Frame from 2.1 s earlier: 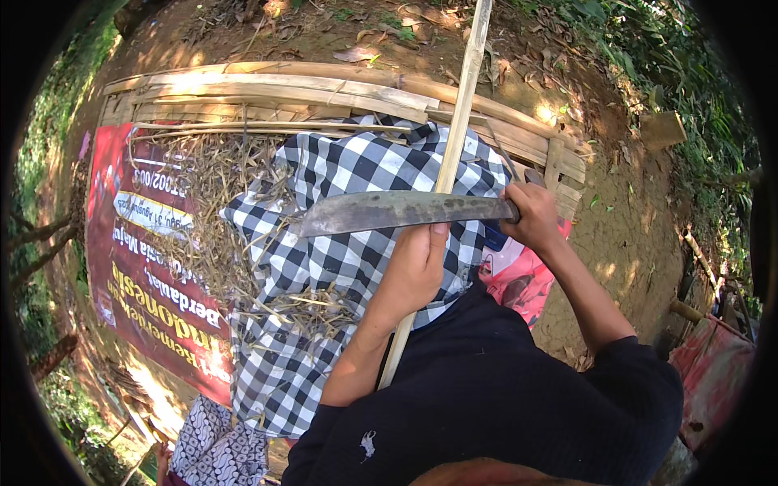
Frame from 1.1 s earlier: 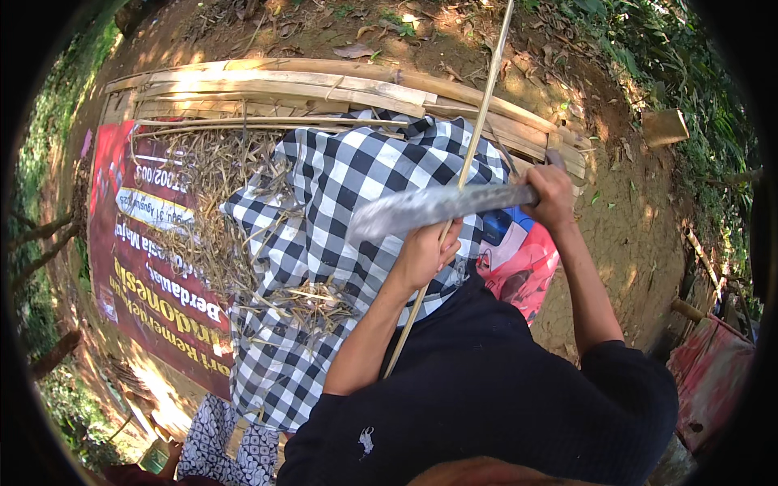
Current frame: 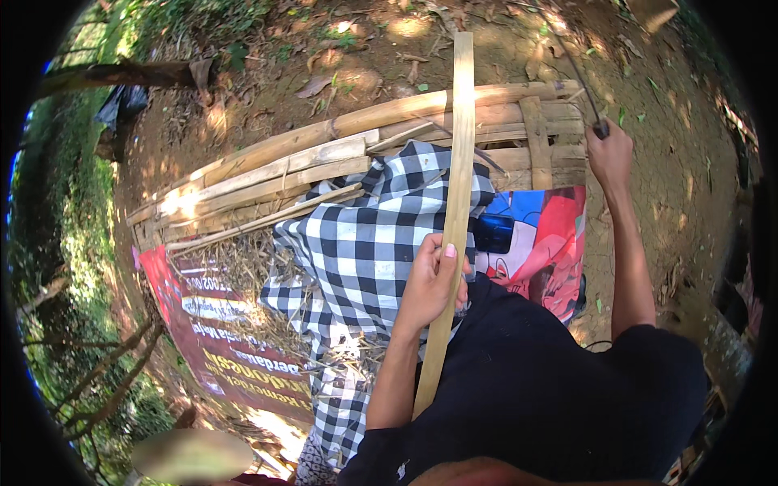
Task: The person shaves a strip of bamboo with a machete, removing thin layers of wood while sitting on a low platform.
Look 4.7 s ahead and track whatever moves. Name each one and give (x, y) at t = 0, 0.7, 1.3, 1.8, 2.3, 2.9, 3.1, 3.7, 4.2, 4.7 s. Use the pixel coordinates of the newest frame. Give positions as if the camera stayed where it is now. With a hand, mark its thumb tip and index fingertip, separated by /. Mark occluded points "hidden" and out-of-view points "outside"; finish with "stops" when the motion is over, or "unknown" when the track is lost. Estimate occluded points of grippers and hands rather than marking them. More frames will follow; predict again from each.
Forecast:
machete with dark handle: (580, 75) (262, 406) outside (363, 167) (456, 172) (409, 186) (393, 146) (409, 170) (442, 222) (420, 167)
long flat bamboo strip: (457, 213) (384, 244) (390, 284) (347, 295) (424, 233) (419, 232) (420, 225) (401, 223) (403, 211) (391, 212)
left hand: (454, 242)/(457, 242) (409, 293)/(395, 271) (401, 300)/(388, 277) (326, 278)/(353, 290) (409, 234)/(428, 251) (405, 197)/(423, 203) (404, 199)/(429, 195) (388, 259)/(418, 288) (395, 253)/(414, 284) (386, 244)/(403, 277)
right hand: (594, 130)/(599, 137) (357, 397)/(358, 382) outside (462, 218)/(482, 213) (528, 168)/(535, 162) (471, 232)/(488, 236) (429, 241)/(439, 246) (476, 221)/(495, 218) (503, 184)/(504, 173) (496, 192)/(510, 191)

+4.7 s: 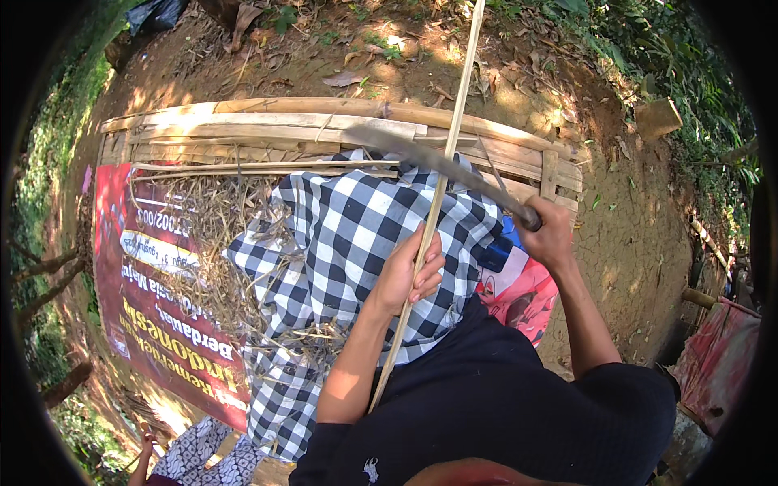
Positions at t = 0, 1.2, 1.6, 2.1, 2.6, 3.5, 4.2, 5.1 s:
machete with dark handle: (459, 173) (569, 110) (406, 245) (545, 92) (426, 197) (408, 228) (437, 200) (415, 242)
long flat bamboo strip: (439, 194) (438, 204) (424, 201) (431, 207) (434, 215) (420, 218) (431, 207) (411, 222)
left hand: (420, 223)/(429, 259) (416, 230)/(428, 266) (414, 219)/(427, 249) (433, 231)/(439, 242) (429, 236)/(431, 238) (423, 248)/(417, 218) (425, 247)/(434, 230) (413, 260)/(414, 240)
right hand: (518, 213)/(529, 215) (568, 156)/(573, 163) (486, 230)/(497, 231) (544, 171)/(552, 178) (502, 229)/(510, 224) (491, 243)/(498, 236) (500, 199)/(505, 189) (486, 243)/(492, 232)

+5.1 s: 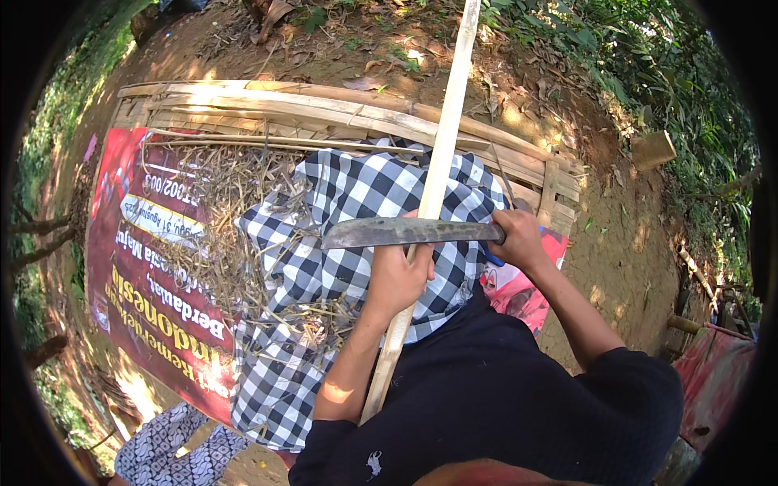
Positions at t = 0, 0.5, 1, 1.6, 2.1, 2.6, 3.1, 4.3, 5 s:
machete with dark handle: (425, 231) (549, 110) (410, 218) (438, 163) (526, 105) (469, 191) (496, 122) (488, 130) (456, 229)
long flat bamboo strip: (432, 200) (430, 205) (413, 202) (416, 197) (437, 225) (450, 221) (441, 223) (440, 230) (451, 230)
left hand: (432, 234)/(432, 218) (431, 245)/(429, 227) (418, 228)/(415, 242) (419, 232)/(421, 234) (427, 277)/(427, 284) (431, 278)/(430, 282) (430, 283)/(431, 283) (425, 301)/(425, 306) (427, 320)/(434, 318)
right hand: (491, 236)/(497, 225) (559, 164)/(563, 172) (488, 230)/(495, 222) (510, 198)/(515, 191) (538, 166)/(545, 171) (520, 201)/(526, 193) (532, 181)/(539, 179) (526, 177)/(530, 175) (522, 205)/(528, 202)

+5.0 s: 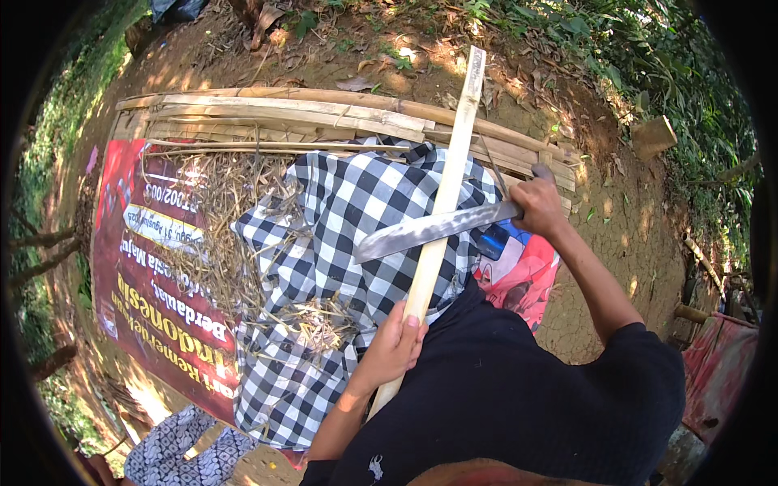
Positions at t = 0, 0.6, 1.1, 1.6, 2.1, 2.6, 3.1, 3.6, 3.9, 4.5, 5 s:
machete with dark handle: (450, 224) (446, 179) (429, 198) (423, 185) (412, 205) (428, 170) (405, 221) (407, 254) (422, 201) (435, 179) (407, 198)
long flat bamboo strip: (440, 225) (424, 224) (418, 231) (413, 249) (431, 172) (421, 169) (413, 162) (434, 170) (421, 168) (426, 188) (400, 171)
left hand: (418, 316)/(426, 314) (406, 293)/(420, 287) (408, 316)/(413, 315) (392, 350)/(399, 356) (436, 248)/(438, 248) (422, 247)/(423, 248) (393, 232)/(419, 245) (426, 250)/(429, 247) (414, 234)/(425, 238) (416, 241)/(431, 239) (404, 229)/(413, 229)
right hand: (516, 197)/(522, 193) (509, 209)/(517, 209) (484, 234)/(494, 236) (481, 224)/(493, 225) (476, 239)/(494, 239) (492, 184)/(498, 179) (475, 230)/(481, 224) (475, 238)/(479, 227) (488, 203)/(494, 193) (497, 185)/(503, 177) (481, 199)/(486, 193)

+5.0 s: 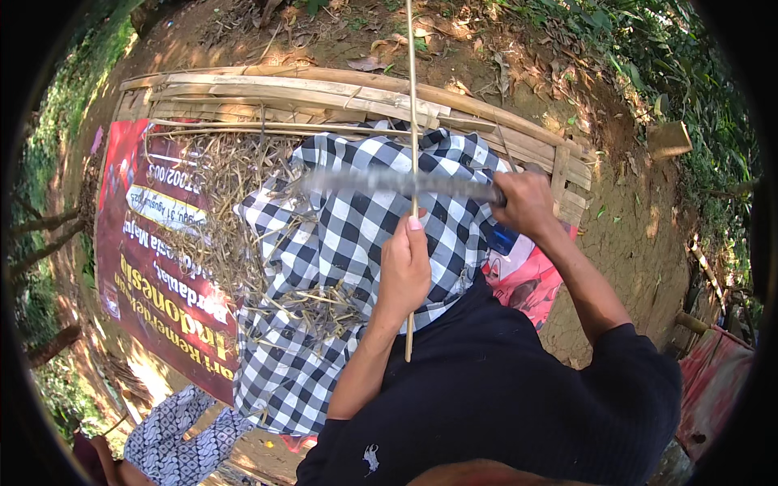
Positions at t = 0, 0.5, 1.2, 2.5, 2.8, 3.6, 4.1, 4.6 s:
machete with dark handle: (419, 185) (510, 84) (499, 104) (513, 100) (393, 229) (423, 181) (433, 158) (401, 128)
long flat bamboo strip: (415, 158) (462, 190) (433, 171) (424, 165) (417, 166) (456, 155) (466, 153) (232, 139)
left hand: (416, 221)/(425, 219) (439, 278)/(449, 268) (408, 253)/(428, 245) (405, 241)/(433, 236) (416, 244)/(418, 240) (456, 237)/(450, 221) (453, 252)/(458, 245) (365, 317)/(362, 279)
right hand: (497, 192)/(502, 186) (554, 128)/(559, 128) (516, 167)/(528, 176) (522, 148)/(532, 157) (483, 233)/(489, 222) (494, 220)/(505, 221) (478, 211)/(493, 222) (441, 210)/(472, 225)

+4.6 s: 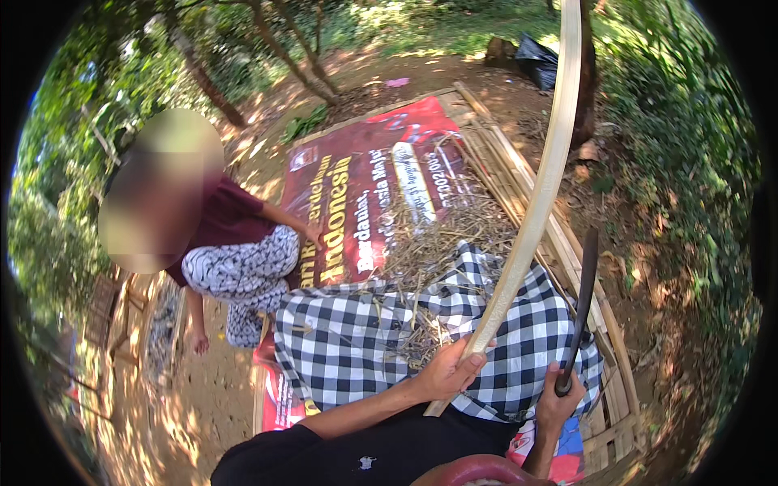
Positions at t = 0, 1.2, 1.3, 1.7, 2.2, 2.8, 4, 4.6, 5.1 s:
machete with dark handle: (583, 304) (385, 377) (436, 337) (512, 327) (514, 340) (654, 259) (507, 271) (589, 272) (519, 345)
long flat bamboo strip: (535, 219) (156, 281) (254, 214) (549, 278) (573, 283) (524, 258) (475, 254) (542, 283) (559, 301)
left hand: (480, 355)/(493, 343) (208, 322)/(215, 306) (287, 309)/(304, 295) (507, 340)/(519, 332) (521, 334)/(534, 313) (484, 312)/(489, 305) (455, 294)/(458, 303) (498, 327)/(501, 332) (517, 330)/(523, 341)
right hand: (555, 363)/(556, 389) (444, 359)/(458, 365) (486, 352)/(497, 361) (550, 372)/(555, 390) (562, 372)/(571, 363) (632, 319)/(634, 332) (551, 288)/(556, 281) (595, 321)/(600, 331) (571, 362)/(577, 358)

